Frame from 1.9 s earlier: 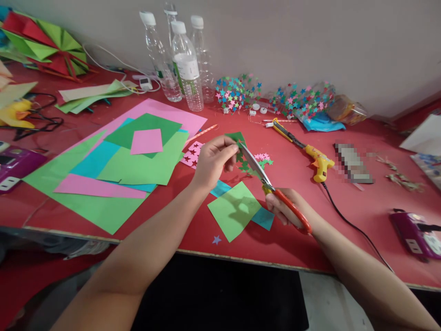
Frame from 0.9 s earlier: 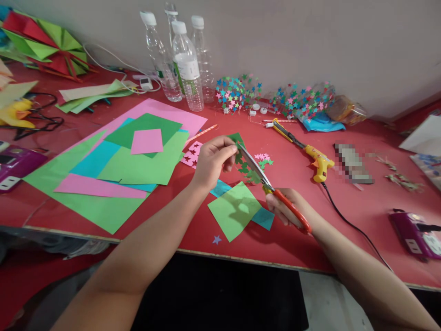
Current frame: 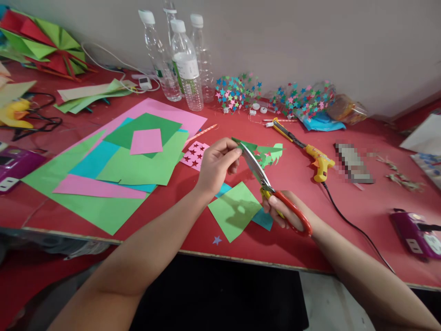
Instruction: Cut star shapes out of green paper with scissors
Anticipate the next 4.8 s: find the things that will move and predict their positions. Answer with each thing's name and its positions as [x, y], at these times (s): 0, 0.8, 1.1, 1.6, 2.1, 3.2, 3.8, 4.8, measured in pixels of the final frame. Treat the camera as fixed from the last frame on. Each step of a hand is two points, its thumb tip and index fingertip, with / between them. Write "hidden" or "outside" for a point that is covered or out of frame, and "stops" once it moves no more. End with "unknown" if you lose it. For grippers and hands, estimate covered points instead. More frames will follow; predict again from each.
red-handled scissors: [269, 188] [268, 189] [268, 188] [269, 188] [285, 178] [323, 158] [320, 155] [281, 179]
green paper with star cutouts: [259, 153] [259, 152] [260, 152] [255, 154] [250, 161] [288, 166] [292, 170] [241, 123]
left hand: [240, 150]/[238, 155] [243, 151]/[240, 158] [243, 151]/[241, 158] [242, 150]/[241, 155] [242, 152]/[240, 158] [262, 160]/[259, 166] [282, 170]/[280, 171] [242, 137]/[240, 139]
right hand: [266, 196]/[268, 213] [262, 194]/[268, 215] [261, 196]/[269, 215] [261, 196]/[269, 214] [271, 186]/[276, 199] [306, 158]/[306, 157] [301, 163]/[303, 160] [270, 188]/[280, 189]

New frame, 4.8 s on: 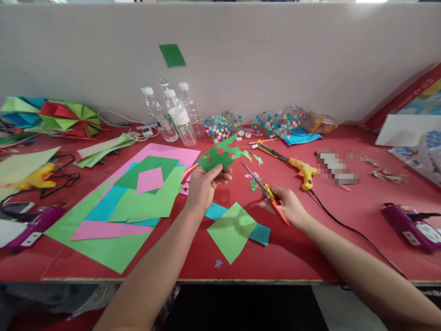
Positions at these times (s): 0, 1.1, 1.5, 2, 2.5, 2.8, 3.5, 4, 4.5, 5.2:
red-handled scissors: [267, 194] [263, 197] [262, 198] [261, 200] [262, 201] [261, 201] stops
green paper with star cutouts: [222, 155] [212, 159] [222, 164] [222, 165] [221, 164] [221, 165] stops
left hand: [224, 166]/[224, 167] [220, 167]/[221, 172] [228, 172]/[231, 175] [230, 172]/[233, 180] [228, 172]/[228, 182] [227, 172]/[227, 182] [228, 172]/[228, 183] [228, 173]/[227, 183] [228, 173]/[227, 183] [231, 174]/[233, 185]
right hand: [259, 204]/[268, 204] [254, 208]/[268, 213] [253, 209]/[267, 215] [252, 210]/[267, 219] [253, 213]/[272, 218] [251, 211]/[271, 219] [253, 211]/[264, 221] [252, 212]/[266, 221] [252, 212]/[265, 220] [253, 208]/[262, 224]

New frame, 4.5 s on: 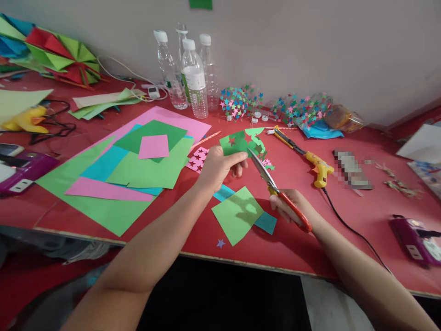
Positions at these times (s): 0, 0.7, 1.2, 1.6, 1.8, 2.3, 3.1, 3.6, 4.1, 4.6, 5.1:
left hand: [248, 153]/[245, 164] [251, 155]/[250, 168] [251, 155]/[246, 167] [253, 155]/[248, 168] [254, 156]/[251, 169] [255, 156]/[252, 170] [249, 151]/[245, 161] [243, 149]/[239, 147] [244, 150]/[239, 145] [246, 153]/[243, 146] [248, 154]/[243, 147]

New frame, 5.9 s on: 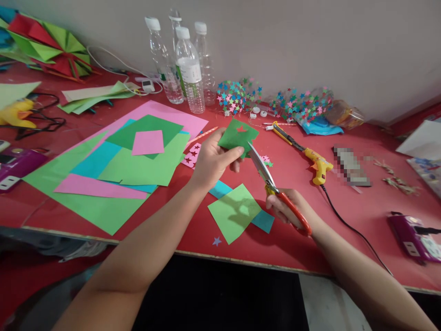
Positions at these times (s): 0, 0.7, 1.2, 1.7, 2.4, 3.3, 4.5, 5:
green paper with star cutouts: [238, 137] [246, 131] [245, 133] [246, 134] [246, 134] [243, 136] [240, 141] [240, 141]
left hand: [244, 149]/[239, 139] [246, 146]/[244, 155] [246, 148]/[244, 156] [246, 148]/[243, 156] [244, 149]/[242, 156] [242, 148]/[239, 156] [251, 152]/[247, 163] [250, 151]/[247, 163]

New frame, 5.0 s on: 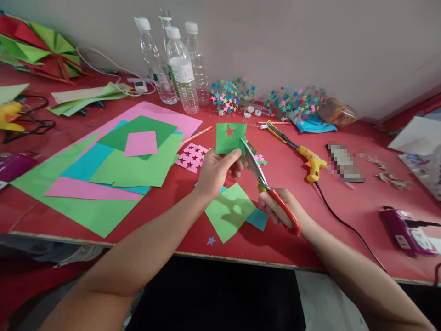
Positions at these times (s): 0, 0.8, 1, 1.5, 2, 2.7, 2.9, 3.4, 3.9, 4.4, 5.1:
green paper with star cutouts: [232, 140] [232, 140] [235, 138] [239, 131] [245, 136] [246, 137] [246, 136] [247, 137] [247, 138] stops
left hand: [241, 150]/[239, 162] [240, 151]/[237, 165] [233, 147]/[229, 158] [232, 143]/[235, 151] [232, 145]/[232, 155] [234, 146]/[235, 155] [234, 146]/[236, 155] [235, 147]/[236, 157] [234, 146]/[235, 155] [233, 147]/[231, 155] [232, 147]/[228, 155]
right hand: [255, 193]/[264, 209] [257, 196]/[267, 209] [258, 197]/[268, 209] [255, 195]/[265, 209] [256, 198]/[262, 210] [260, 199]/[273, 215] [259, 199]/[268, 214] [259, 194]/[261, 211] [255, 197]/[264, 210] [256, 198]/[267, 211] [254, 199]/[268, 209]

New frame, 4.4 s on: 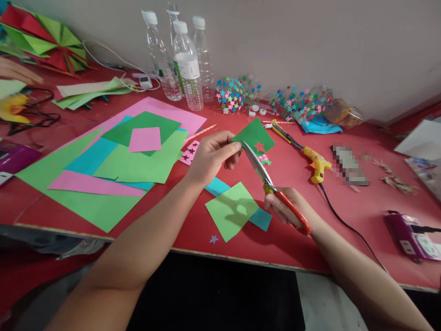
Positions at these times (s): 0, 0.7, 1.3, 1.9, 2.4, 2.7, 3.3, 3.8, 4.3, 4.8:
green paper with star cutouts: [254, 138] [253, 140] [252, 139] [252, 135] [250, 135] [249, 135] [251, 134] [245, 137] [249, 131] [248, 143]

